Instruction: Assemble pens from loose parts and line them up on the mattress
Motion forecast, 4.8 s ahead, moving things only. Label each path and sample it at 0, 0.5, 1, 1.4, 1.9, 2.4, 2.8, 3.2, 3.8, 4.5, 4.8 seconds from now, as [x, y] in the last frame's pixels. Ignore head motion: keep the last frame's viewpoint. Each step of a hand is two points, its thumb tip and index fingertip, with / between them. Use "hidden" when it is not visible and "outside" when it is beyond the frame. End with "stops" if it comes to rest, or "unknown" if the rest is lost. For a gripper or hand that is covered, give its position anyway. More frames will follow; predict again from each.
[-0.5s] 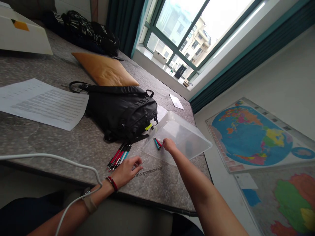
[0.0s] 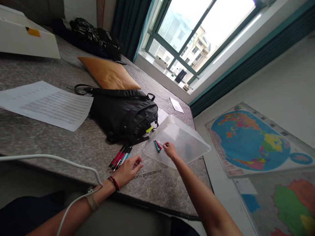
white pen barrel with black end: [135, 165] [137, 167] [137, 176] [136, 177] [135, 176] [136, 176] [138, 176] [142, 175] stops
black pen grip section: [164, 145] [162, 153] [158, 164] [154, 177] [154, 175] [149, 176] [149, 178] [159, 173] [157, 177] [154, 177] [152, 178]
left hand: [143, 164]/[142, 165] [147, 168]/[144, 167] [147, 178]/[145, 178] [147, 179]/[145, 178] [147, 178]/[145, 175] [146, 178]/[145, 178] [147, 180]/[144, 177] [144, 178]/[148, 173] [140, 180]/[145, 174] [142, 180]/[143, 175] [142, 181]/[143, 176]
right hand: [163, 146]/[163, 147] [152, 165]/[152, 169] [153, 176]/[151, 178] [157, 175]/[157, 172] [160, 173]/[160, 175] [156, 174]/[156, 176] [153, 179]/[153, 178] [162, 176]/[162, 175] [164, 179]/[164, 174] [161, 180]/[162, 176] [158, 181]/[159, 175]

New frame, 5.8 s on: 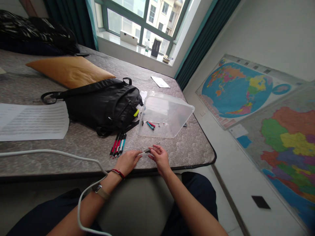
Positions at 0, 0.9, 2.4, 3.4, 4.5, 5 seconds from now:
white pen barrel with black end: [142, 153] [141, 157] hidden [157, 156] stops
black pen grip section: [147, 151] [146, 155] [163, 172] [159, 149] stops
left hand: [141, 155]/[143, 153] [145, 158]/[145, 159] unknown
right hand: [152, 150]/[154, 146] [147, 152]/[150, 156] [165, 176]/[155, 170] [159, 150]/[155, 146] [162, 145]/[157, 145] [162, 146]/[158, 145]

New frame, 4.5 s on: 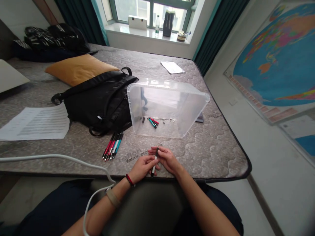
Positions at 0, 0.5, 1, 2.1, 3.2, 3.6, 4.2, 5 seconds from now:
white pen barrel with black end: [154, 167] [154, 166] [151, 161] [127, 150] [132, 151] stops
black pen grip section: [157, 153] [157, 152] [146, 149] [116, 145] [123, 145] stops
left hand: [159, 161]/[160, 164] [158, 159]/[159, 162] [151, 156]/[154, 155] [124, 147]/[128, 145] [129, 148]/[134, 146] [129, 148]/[133, 147] [127, 146]/[131, 146] [130, 148]/[131, 147]
right hand: [159, 151]/[153, 150] [159, 152]/[155, 150] [163, 147]/[157, 146] [152, 127]/[152, 124] [147, 120]/[146, 118] [146, 120]/[145, 118] [144, 120]/[145, 119] [154, 154]/[155, 152]

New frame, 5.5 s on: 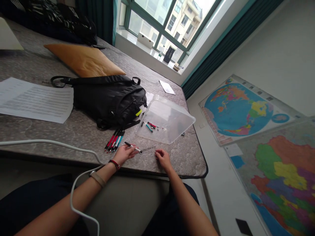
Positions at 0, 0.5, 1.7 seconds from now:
small pen tip: [156, 151] [149, 152] [149, 151]
right hand: [156, 153]/[155, 151] [151, 153]/[150, 151] [150, 152]/[150, 152]

